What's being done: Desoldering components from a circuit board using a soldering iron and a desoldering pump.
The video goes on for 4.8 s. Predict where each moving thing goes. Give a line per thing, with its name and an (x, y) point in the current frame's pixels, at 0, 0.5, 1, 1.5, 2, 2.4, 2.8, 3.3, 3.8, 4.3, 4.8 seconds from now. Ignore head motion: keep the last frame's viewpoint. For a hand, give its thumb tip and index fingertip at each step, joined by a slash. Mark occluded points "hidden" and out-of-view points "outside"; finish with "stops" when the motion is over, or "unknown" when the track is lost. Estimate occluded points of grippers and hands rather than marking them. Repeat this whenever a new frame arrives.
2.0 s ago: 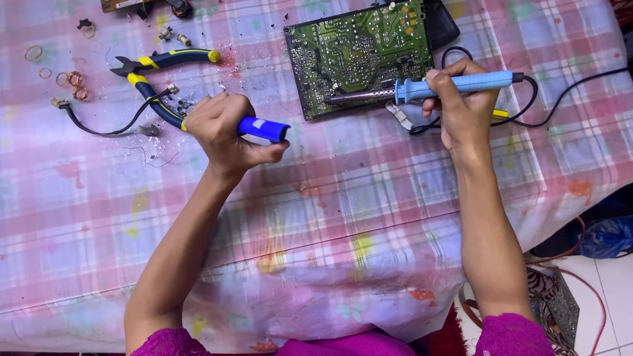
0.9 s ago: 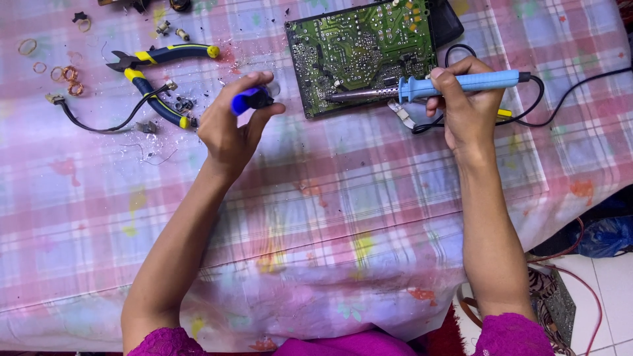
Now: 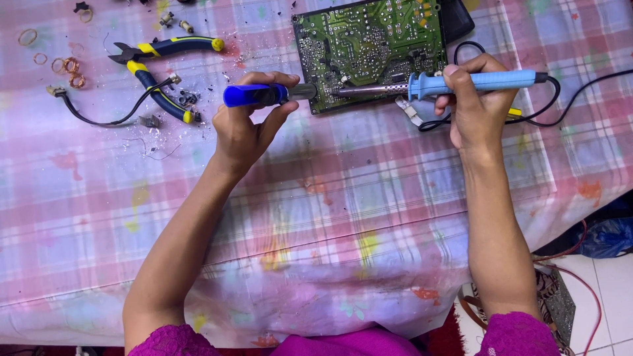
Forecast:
blue desoldering pump: (270, 94) (269, 94) (270, 91) (270, 90) (263, 83) stops
light blue soldering iron: (439, 85) (438, 85) (438, 89) (434, 104) (414, 143) (416, 137) (417, 134) (430, 109) (435, 91) (435, 97) (426, 117)
left hand: (295, 105)/(268, 84) (294, 103)/(267, 83) (295, 101)/(268, 81) (296, 96)/(271, 80) (287, 92)/(262, 71) (286, 91)/(261, 70) (286, 89)/(260, 70) (288, 86)/(262, 65) (286, 89)/(261, 69) (282, 87)/(259, 66) (288, 88)/(264, 70)
right hand: (452, 65)/(459, 83) (451, 64)/(457, 80) (448, 67)/(454, 84) (435, 87)/(442, 95) (414, 154)/(421, 147) (418, 149)/(425, 138) (419, 146)/(426, 134) (438, 92)/(441, 102) (448, 71)/(453, 85) (449, 80)/(453, 92) (429, 115)/(440, 114)

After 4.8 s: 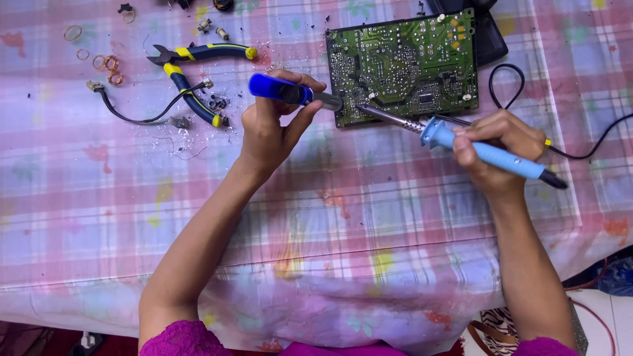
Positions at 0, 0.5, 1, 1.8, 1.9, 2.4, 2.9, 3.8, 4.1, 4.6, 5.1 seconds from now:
light blue soldering iron: (453, 141) (440, 157) (456, 136) (448, 151) (447, 152) (438, 165) (428, 177) (432, 173) (439, 167) (439, 166) (450, 154)
right hand: (457, 140)/(467, 139) (438, 167)/(451, 160) (470, 129)/(478, 140) (449, 156)/(463, 154) (447, 158)/(462, 156) (431, 180)/(446, 174) (420, 193)/(431, 186) (429, 187)/(440, 181) (440, 177)/(449, 172) (440, 173)/(449, 169) (444, 152)/(454, 149)

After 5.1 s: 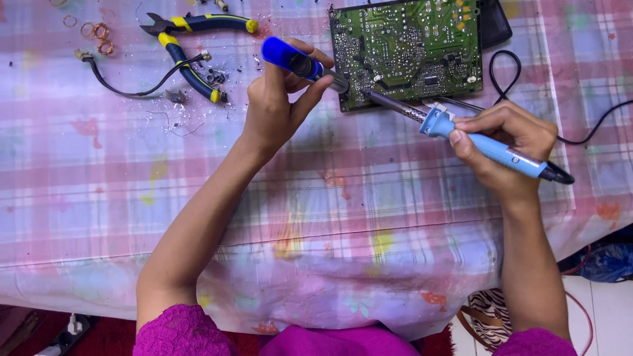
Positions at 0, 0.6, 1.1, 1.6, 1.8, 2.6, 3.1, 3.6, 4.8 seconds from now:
light blue soldering iron: (457, 132) (464, 119) (461, 121) (464, 116) stops
right hand: (451, 130)/(461, 127) (464, 114)/(472, 111) (454, 130)/(463, 122) (467, 109)/(475, 110) (471, 109)/(478, 115) (475, 109)/(479, 121) (473, 112)/(480, 120) stops

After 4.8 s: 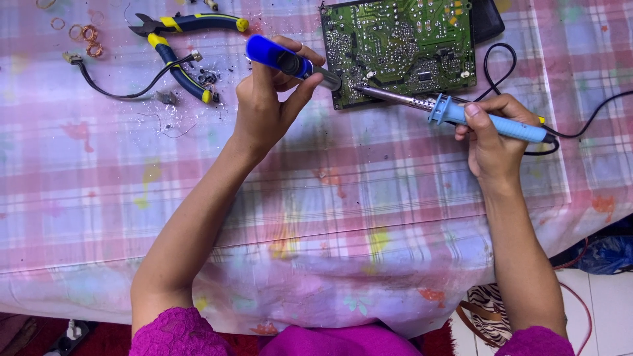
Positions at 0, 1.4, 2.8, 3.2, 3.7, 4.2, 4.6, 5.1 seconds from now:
blue desoldering pump: (294, 64) (291, 66) (291, 65) (291, 63) (291, 61) (291, 62) (298, 76) (303, 84)
light blue soldering iron: (454, 112) (468, 82) (461, 105) (462, 98) (461, 97) (461, 94) (459, 107) (432, 139)
left hand: (319, 76)/(294, 53) (316, 78)/(293, 54) (317, 77)/(292, 52) (318, 73)/(293, 52) (316, 71)/(293, 50) (316, 72)/(293, 50) (323, 88)/(298, 66) (329, 95)/(305, 73)
right hand: (470, 104)/(477, 113) (461, 74)/(473, 63) (474, 94)/(476, 97) (477, 87)/(481, 92) (479, 86)/(480, 92) (480, 83)/(477, 93) (474, 99)/(477, 101) (437, 151)/(444, 141)

